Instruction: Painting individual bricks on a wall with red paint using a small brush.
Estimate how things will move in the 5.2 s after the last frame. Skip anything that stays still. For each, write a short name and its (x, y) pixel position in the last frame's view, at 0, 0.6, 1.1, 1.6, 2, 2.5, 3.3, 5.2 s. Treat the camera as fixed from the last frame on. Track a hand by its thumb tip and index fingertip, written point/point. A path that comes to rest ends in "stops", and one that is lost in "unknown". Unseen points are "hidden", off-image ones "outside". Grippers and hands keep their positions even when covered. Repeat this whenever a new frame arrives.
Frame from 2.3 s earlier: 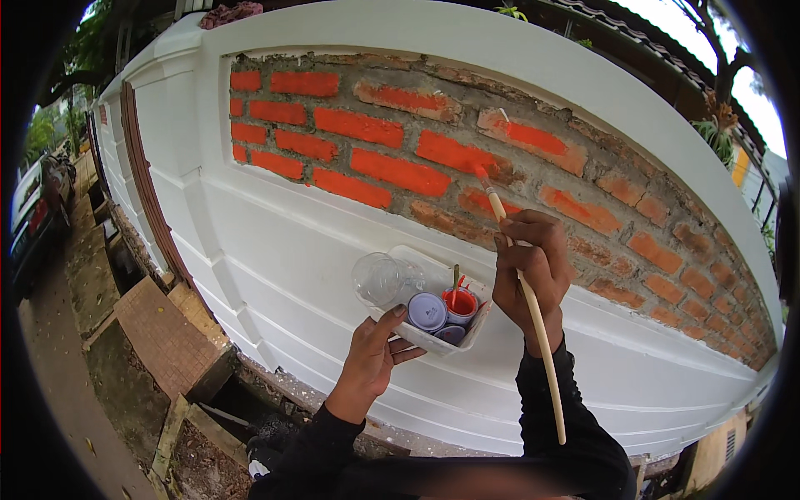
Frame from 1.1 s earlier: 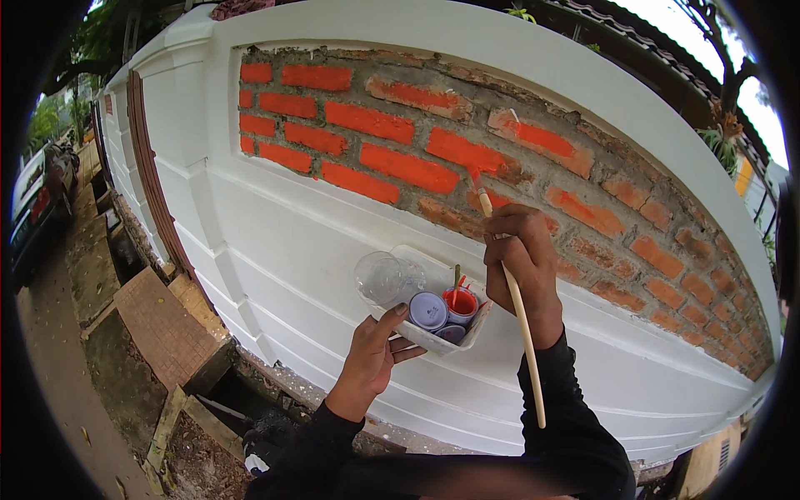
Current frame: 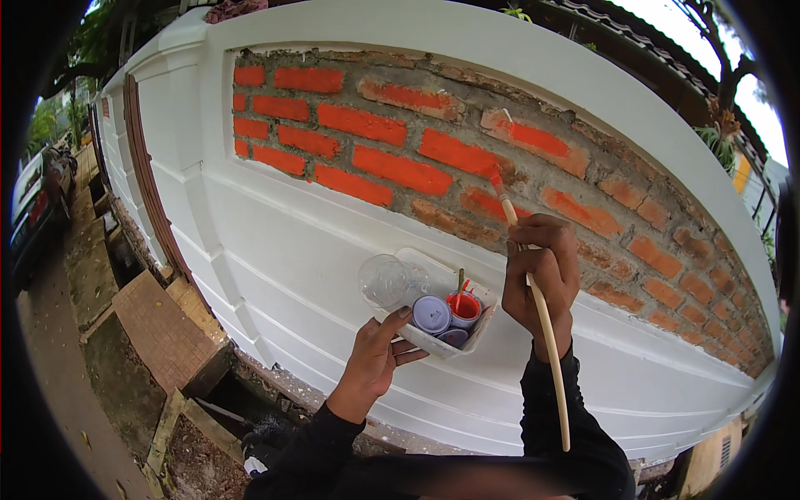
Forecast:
long wooden-handled paintbrush: (541, 306) (552, 308) (594, 290) (572, 296) (579, 291) (582, 287) (587, 288) (574, 268)
right hand: (513, 251)/(521, 263) (527, 250)/(535, 264) (556, 232)/(571, 246) (531, 221)/(545, 235) (531, 225)/(547, 240) (538, 217)/(543, 225) (539, 223)/(547, 238) (512, 298)/(524, 294)

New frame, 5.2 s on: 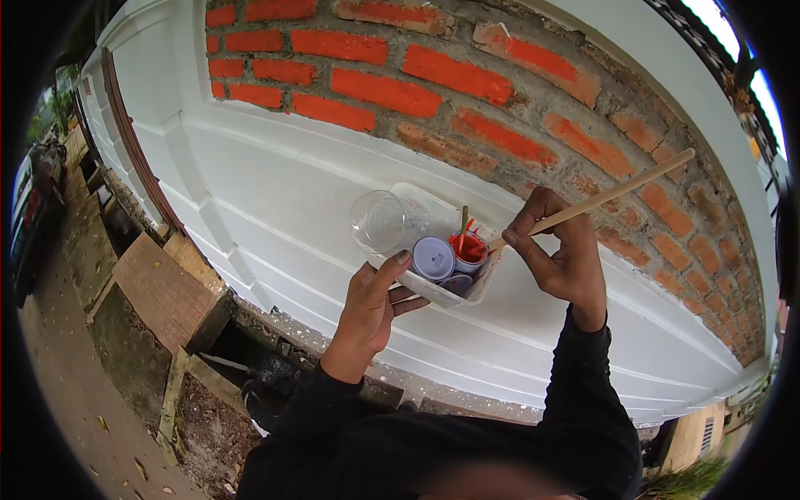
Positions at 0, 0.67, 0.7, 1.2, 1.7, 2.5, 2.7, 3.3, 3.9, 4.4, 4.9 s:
long wooden-handled paintbrush: (581, 207) (596, 248) (596, 249) (612, 266) (632, 241) (621, 244) (604, 235) (598, 231) (588, 250) (579, 249) (603, 239)
white plastic tub with paint cans and a clear bottle: (431, 246) (426, 229) (427, 228) (433, 213) (433, 206) (430, 224) (430, 226) (437, 229) stops
left hand: (399, 253)/(412, 253) (394, 234)/(407, 234) (394, 232)/(408, 232) (397, 212)/(412, 213) (397, 206)/(416, 209) (395, 227)/(410, 227) (395, 231)/(410, 230) (404, 234)/(418, 235) (407, 242)/(419, 240) stops
right hand: (511, 236)/(524, 232) (556, 242)/(574, 244) (556, 243)/(575, 246) (569, 241)/(584, 259) (583, 201)/(601, 223) (569, 166)/(581, 180) (555, 156)/(566, 169) (552, 152)/(564, 163) (555, 177)/(564, 194) (550, 187)/(562, 197) (561, 176)/(567, 183)

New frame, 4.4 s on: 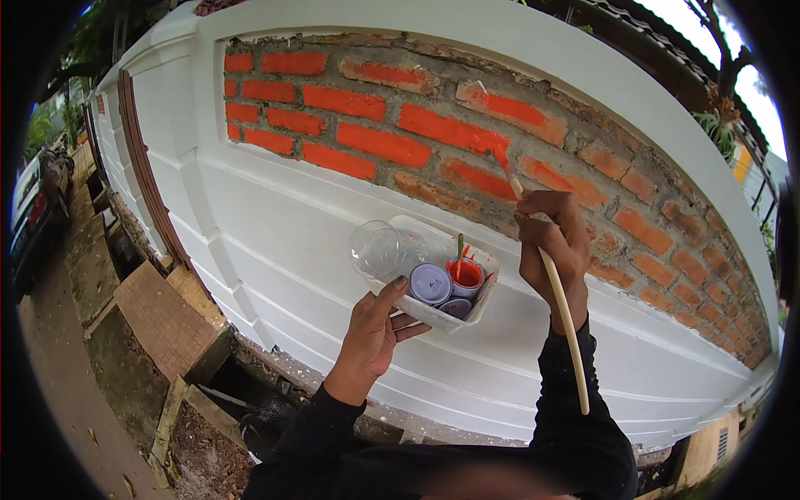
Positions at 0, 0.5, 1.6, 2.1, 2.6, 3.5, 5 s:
long wooden-handled paintbrush: (552, 272) (574, 261) (573, 256) (585, 258) (579, 255) (555, 259) (544, 261)
right hand: (524, 221)/(532, 228) (533, 211)/(536, 216) (527, 205)/(528, 209) (528, 205)/(536, 210) (526, 200)/(531, 210) (528, 219)/(530, 231) (515, 220)/(519, 228)

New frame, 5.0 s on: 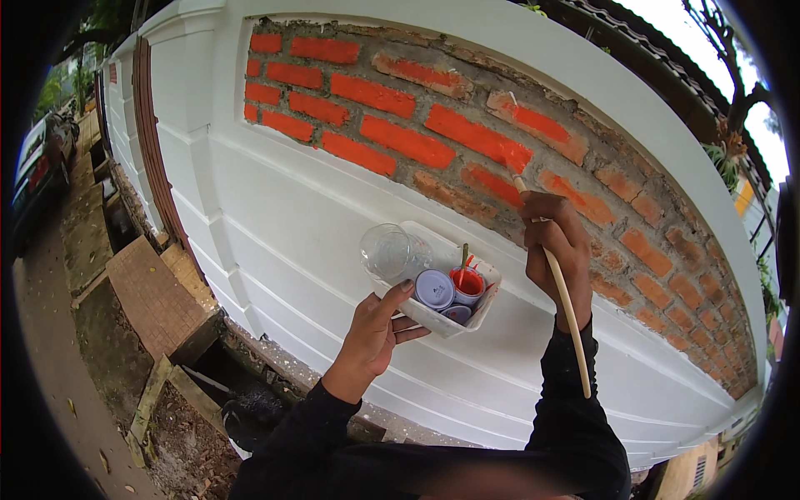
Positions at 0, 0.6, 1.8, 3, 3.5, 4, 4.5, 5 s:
long wooden-handled paintbrush: (556, 271) (546, 282) (593, 279) (592, 282) (540, 277) (567, 315) (579, 353) (586, 362)
white plastic tub with paint cans and a clear bottle: (434, 280) (434, 280) (426, 284) (419, 301) (383, 301) (407, 317) (433, 344) (442, 356)
left hand: (405, 282)/(418, 285) (405, 282)/(417, 285) (398, 287)/(408, 288) (388, 303)/(403, 305) (350, 306)/(365, 305) (374, 327)/(389, 323) (400, 351)/(411, 341) (416, 363)/(419, 352)
right hand: (532, 230)/(536, 238) (518, 242)/(526, 247) (562, 215)/(567, 233) (565, 221)/(571, 241) (527, 221)/(532, 240) (560, 305)/(574, 316) (567, 347)/(587, 352) (539, 368)/(556, 361)

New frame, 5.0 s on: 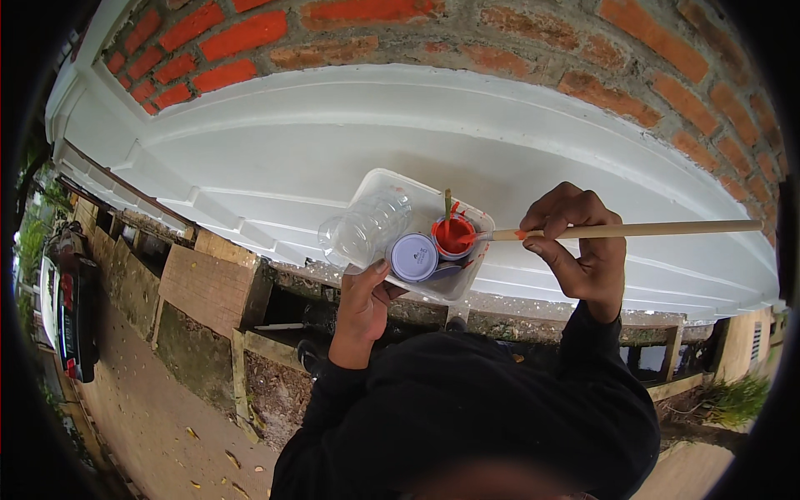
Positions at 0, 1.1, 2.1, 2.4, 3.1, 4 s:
long wooden-handled paintbrush: (600, 231) (562, 197) (631, 98) (632, 18) (623, 16) outside
white plastic tub with paint cans and a clear bottle: (415, 237) (403, 204) (411, 107) (386, 102) (373, 150) (359, 154)
left hand: (378, 259)/(391, 239) (366, 228)/(384, 217) (348, 128)/(391, 121) (322, 126)/(367, 112) (325, 179)/(358, 163) (315, 184)/(348, 171)
right hand: (524, 243)/(548, 231) (567, 182)/(575, 191) (601, 82)/(633, 117) outside outside outside

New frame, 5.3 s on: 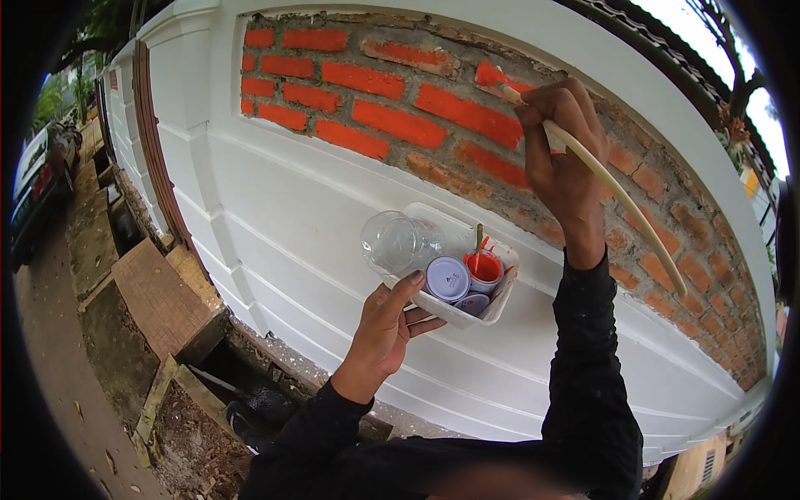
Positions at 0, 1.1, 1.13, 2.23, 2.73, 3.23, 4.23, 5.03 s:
long wooden-handled paintbrush: (598, 167) (596, 163) (598, 164) (597, 192) (585, 202) (574, 203) (569, 206) (564, 202)
right hand: (533, 112)/(538, 119) (533, 118)/(536, 123) (534, 118)/(536, 124) (547, 140)/(548, 145) (552, 152)/(553, 158) (537, 148)/(537, 156) (540, 146)/(540, 155) (540, 141)/(545, 155)

